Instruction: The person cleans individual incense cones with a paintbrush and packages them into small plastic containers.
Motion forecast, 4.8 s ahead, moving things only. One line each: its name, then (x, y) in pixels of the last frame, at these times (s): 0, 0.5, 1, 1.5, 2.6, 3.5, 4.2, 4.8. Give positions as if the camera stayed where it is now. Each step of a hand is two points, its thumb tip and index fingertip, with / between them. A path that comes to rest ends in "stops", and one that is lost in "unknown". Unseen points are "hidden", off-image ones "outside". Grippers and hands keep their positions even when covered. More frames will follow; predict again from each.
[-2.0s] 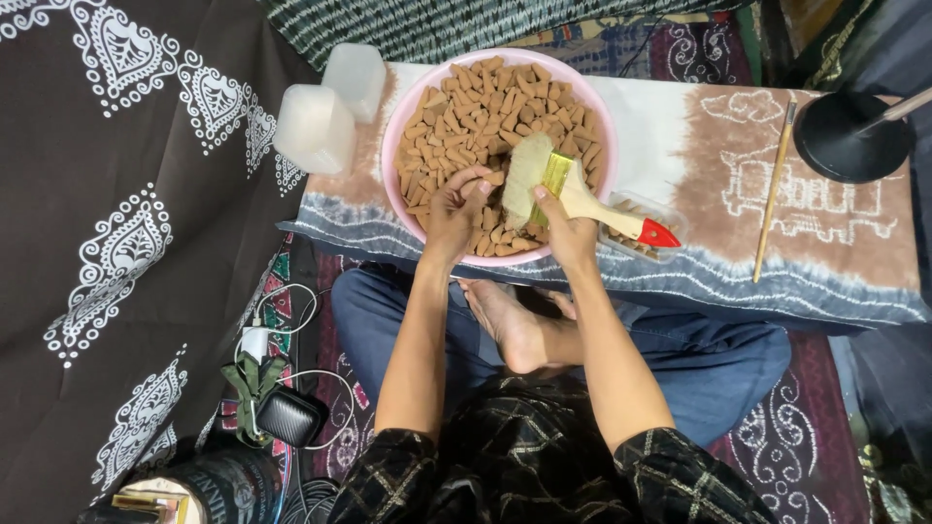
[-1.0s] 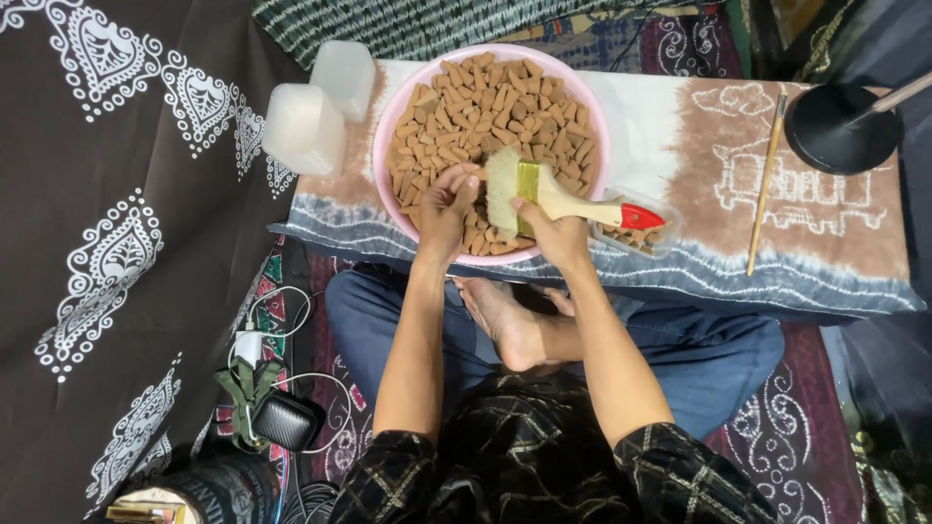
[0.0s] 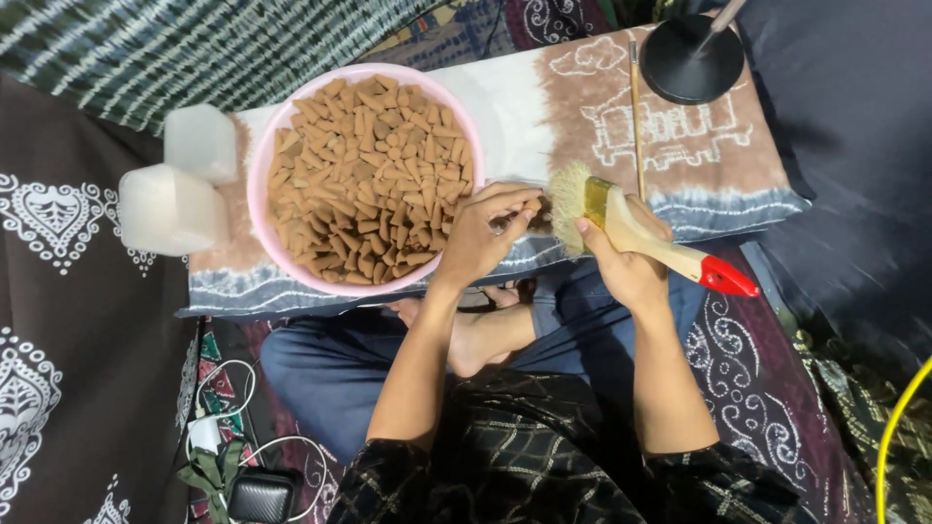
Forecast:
wide paintbrush with red-tipped handle: (633, 229) (661, 245) (665, 246) (660, 244) (642, 191) (610, 186) stops
brown incense cone: (530, 207) (550, 220) hidden hidden hidden hidden hidden hidden
small clear container of incense cones: (530, 214) (530, 214) (530, 214) (530, 214) (530, 214) (527, 217) (492, 274) (254, 298)
left hand: (533, 210)/(542, 190) (549, 226)/(556, 220) (539, 235)/(549, 220) (553, 263)/(537, 238) (469, 230)/(450, 225) (368, 256)/(363, 284) (470, 312)/(450, 242) (280, 326)/(193, 316)
right hand: (574, 216)/(594, 219) (603, 228)/(622, 235) (610, 228)/(624, 231) (608, 228)/(623, 221) (631, 188)/(627, 192) (513, 249)/(540, 184) (494, 308)/(496, 229) (287, 323)/(270, 247)

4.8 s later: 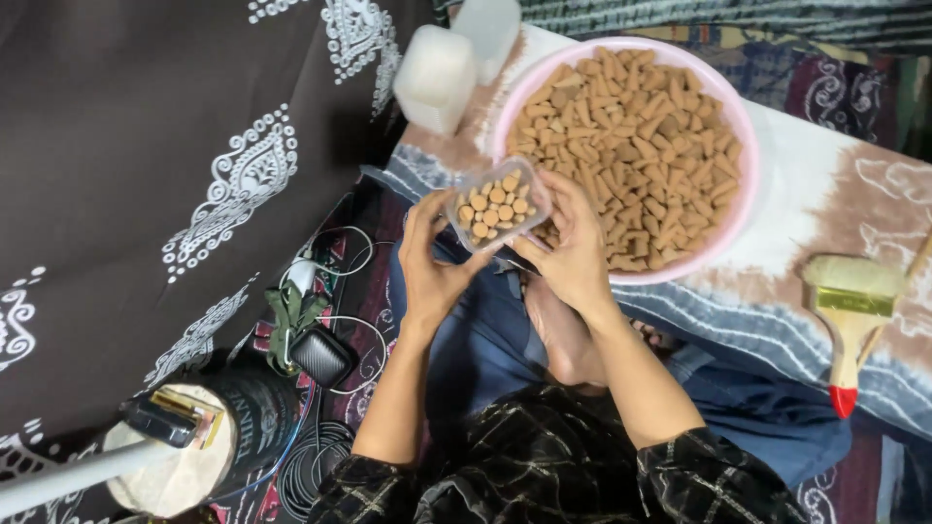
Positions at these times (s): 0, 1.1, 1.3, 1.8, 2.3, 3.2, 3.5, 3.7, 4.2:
small clear container of incense cones: (497, 204) (420, 154) (427, 168) stops
empty clear plastic container: (434, 70) (434, 70) (440, 83) (436, 86) (445, 84) (679, 248) (747, 285) (737, 288) (726, 279)
left hand: (501, 242)/(452, 188) (395, 147)/(382, 113) (412, 111)/(396, 90) (414, 104)/(402, 90) (424, 110)/(406, 87) (675, 235)/(681, 205) (748, 270)/(765, 245) (759, 275)/(765, 267) (742, 259)/(744, 265)
right hand: (503, 242)/(542, 171) (443, 167)/(480, 121) (452, 135)/(480, 103) (435, 136)/(467, 103) (445, 136)/(486, 93) (786, 298)/(787, 290) (876, 368)/(881, 365) (838, 367)/(846, 372) (876, 388)/(870, 392)

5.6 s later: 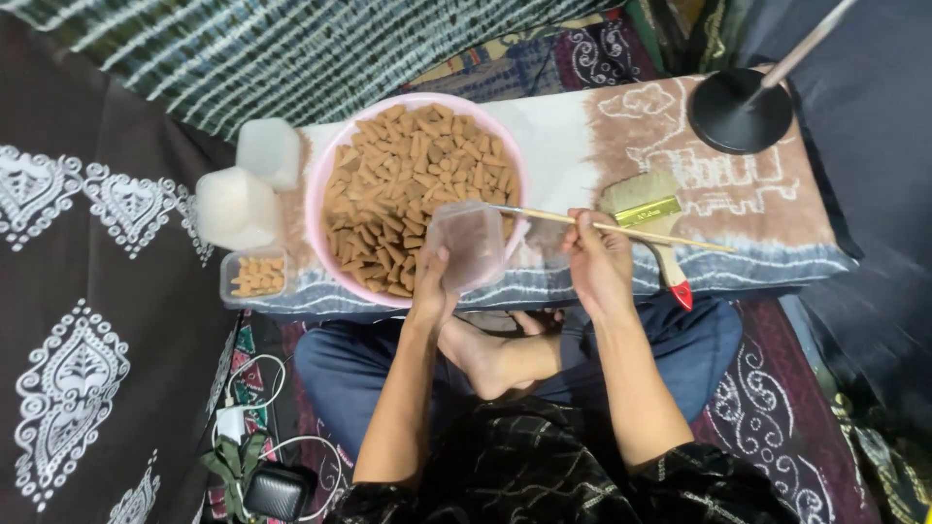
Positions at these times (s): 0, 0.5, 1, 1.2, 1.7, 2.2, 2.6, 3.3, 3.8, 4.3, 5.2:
empty clear plastic container: (466, 245) (372, 244) (383, 239) (381, 238) (387, 234) (381, 234) (389, 235) (396, 236) (398, 236) stops
long thin wooden brush: (609, 229) (498, 286) (440, 320) (461, 313) (440, 309) (453, 319) (458, 312) (479, 299) (476, 303) (511, 294) (493, 305)
left hand: (443, 245)/(461, 220) (337, 251)/(348, 219) (344, 243)/(353, 218) (342, 243)/(353, 216) (347, 242)/(357, 210) (327, 234)/(368, 208) (356, 223)/(383, 214) (355, 225)/(387, 220) (355, 221)/(391, 209) (366, 219)/(393, 204) (366, 218)/(388, 205)
right hand: (587, 214)/(576, 212) (429, 258)/(428, 256) (378, 287)/(374, 286) (395, 274)/(392, 277) (384, 274)/(377, 277) (390, 281)/(384, 290) (399, 266)/(394, 276) (415, 255)/(409, 257) (425, 262)/(414, 264) (439, 272)/(432, 281) (441, 253)/(430, 253)

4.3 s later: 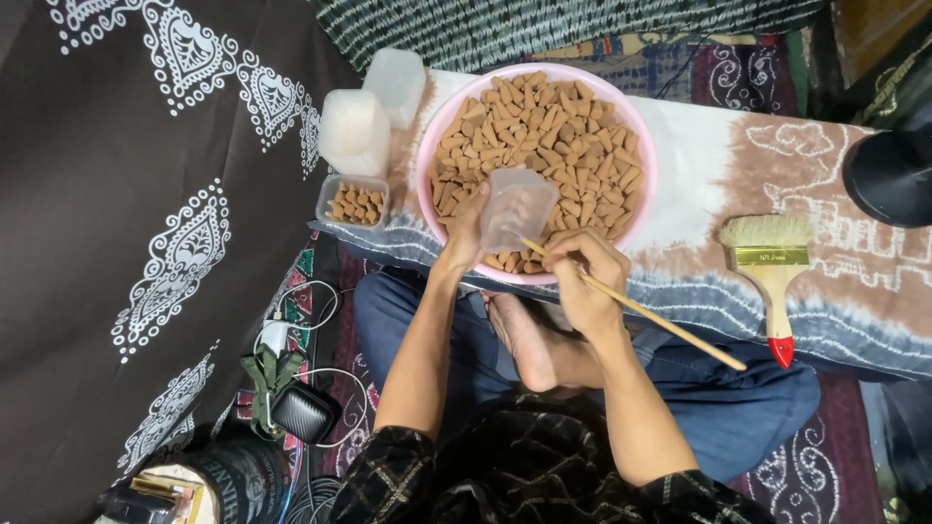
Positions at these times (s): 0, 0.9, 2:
long thin wooden brush: (623, 298) (599, 304) (588, 307)
right hand: (558, 255)/(548, 262) (564, 237)/(554, 234) (545, 246)/(539, 241)

